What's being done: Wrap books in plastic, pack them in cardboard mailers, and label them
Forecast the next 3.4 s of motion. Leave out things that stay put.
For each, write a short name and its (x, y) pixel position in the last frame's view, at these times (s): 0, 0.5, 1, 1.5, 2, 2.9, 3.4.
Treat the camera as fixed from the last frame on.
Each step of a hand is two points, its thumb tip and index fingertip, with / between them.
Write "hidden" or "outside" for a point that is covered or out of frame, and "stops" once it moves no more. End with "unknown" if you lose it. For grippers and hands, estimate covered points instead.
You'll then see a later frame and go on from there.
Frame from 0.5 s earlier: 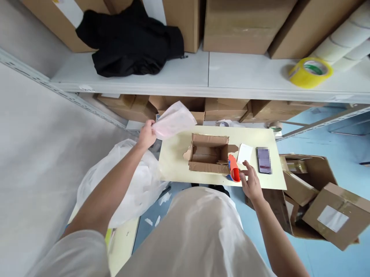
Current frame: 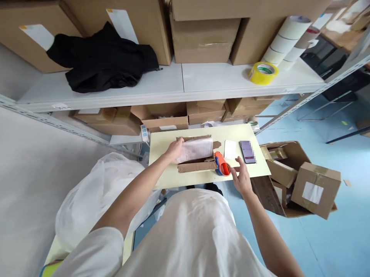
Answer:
orange and blue tape dispenser: (221, 164) (221, 164) (221, 164) (221, 164) (221, 164) (220, 163) (220, 145)
left hand: (179, 149)/(185, 143) (190, 154)/(194, 150) (174, 179)/(173, 160) (179, 163)/(180, 155) (179, 162)/(173, 150) (189, 165)/(187, 152) (192, 169)/(191, 157)
right hand: (233, 169)/(238, 157) (228, 166)/(232, 153) (221, 164)/(216, 147) (210, 158)/(209, 145) (209, 151)/(205, 138) (217, 172)/(219, 169) (231, 139)/(232, 147)

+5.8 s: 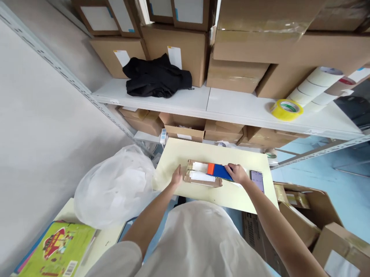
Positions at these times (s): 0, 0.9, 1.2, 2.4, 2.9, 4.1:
small cardboard box: (202, 174) (199, 170) (188, 169) hidden (189, 169) (191, 164)
orange and blue tape dispenser: (220, 172) (226, 174) (221, 174) (228, 181) stops
left hand: (188, 167)/(185, 162) (193, 182)/(197, 161) (207, 184)/(210, 166) unknown
right hand: (225, 166)/(227, 172) (232, 170)/(234, 176) (224, 171)/(227, 177) (227, 192)/(225, 187) (201, 186)/(205, 172) (224, 198)/(228, 194)

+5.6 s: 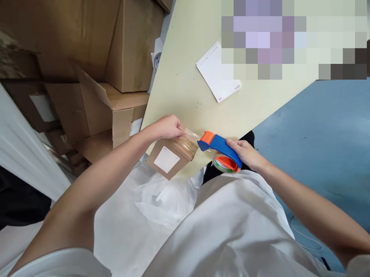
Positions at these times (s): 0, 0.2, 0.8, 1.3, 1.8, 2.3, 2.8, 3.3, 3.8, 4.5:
small cardboard box: (172, 155) (172, 154) (171, 158) (167, 160) (169, 147) (171, 156) (174, 153) (160, 146) (160, 148) (166, 151)
orange and blue tape dispenser: (221, 152) (224, 162) (217, 168) (213, 161) (203, 146) (191, 129) (225, 158) (188, 121) (190, 122) (183, 126)
left hand: (180, 135)/(175, 138) (173, 132)/(170, 134) (174, 136)/(175, 118) (168, 156)/(169, 142) (148, 135)/(149, 134) (179, 154)/(160, 132) (180, 151)/(158, 130) (162, 149)/(142, 144) (169, 144)/(150, 130) (170, 154)/(149, 145)
right hand: (227, 141)/(225, 153) (227, 151)/(224, 162) (221, 157)/(219, 167) (217, 148)/(211, 154) unknown

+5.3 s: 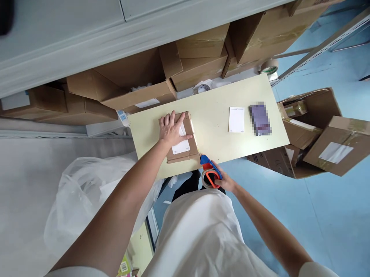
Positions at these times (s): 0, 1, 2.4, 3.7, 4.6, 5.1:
small cardboard box: (180, 138) (164, 142) (183, 139) (185, 139) (190, 137) (188, 139)
orange and blue tape dispenser: (210, 172) (216, 147) outside outside stops
left hand: (191, 135)/(183, 113) (185, 131)/(179, 123) (168, 146)/(155, 139) (175, 163)/(170, 154) (170, 148)/(167, 141) (187, 158)/(181, 142)
right hand: (215, 179)/(210, 157) (221, 146)/(206, 135) outside (204, 155)/(200, 137) (210, 142)/(209, 128) (209, 148)/(198, 140)

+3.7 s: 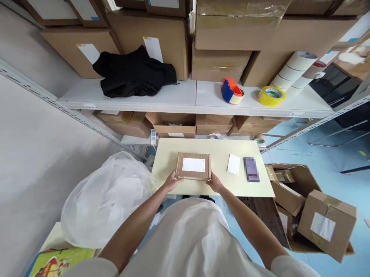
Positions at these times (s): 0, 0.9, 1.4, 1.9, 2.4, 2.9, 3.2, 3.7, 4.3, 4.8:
white shipping label: (234, 164) (234, 164) (234, 164) (234, 164) (233, 165) (234, 163) (235, 160) (236, 159) (232, 155) (226, 152)
left hand: (184, 178)/(181, 172) (184, 166)/(183, 162) (194, 177)/(193, 164) (218, 173)/(216, 163) (226, 172)/(224, 169) (229, 171)/(227, 168) (232, 158)/(227, 153) (232, 152)/(231, 155) (236, 152)/(239, 156) (236, 156)/(233, 161)
right hand: (205, 182)/(206, 167) (213, 171)/(214, 161) (211, 175)/(205, 167) (233, 175)/(232, 165) (237, 173)/(233, 174) (240, 169)/(239, 172) (241, 170)/(239, 173) (237, 171)/(239, 165) (236, 158)/(235, 161) (238, 161)/(236, 166)

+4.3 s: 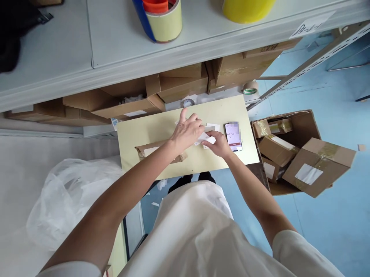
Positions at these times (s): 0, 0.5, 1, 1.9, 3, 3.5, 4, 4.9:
white shipping label: (197, 135) (189, 132) (190, 134) (177, 154) (108, 202) (92, 203) (97, 198) (130, 148)
left hand: (202, 130)/(206, 134) (204, 135)/(201, 141) (200, 129)/(199, 132) (161, 162)/(162, 152) (88, 232)/(108, 217) (95, 229)/(111, 222) (104, 219)/(115, 217) (128, 166)/(131, 171)
right hand: (203, 139)/(205, 140) (207, 141)/(206, 145) (206, 144)/(207, 137) (187, 148)/(192, 131) (106, 226)/(105, 217) (97, 233)/(101, 228) (107, 224)/(107, 219) (157, 162)/(162, 165)

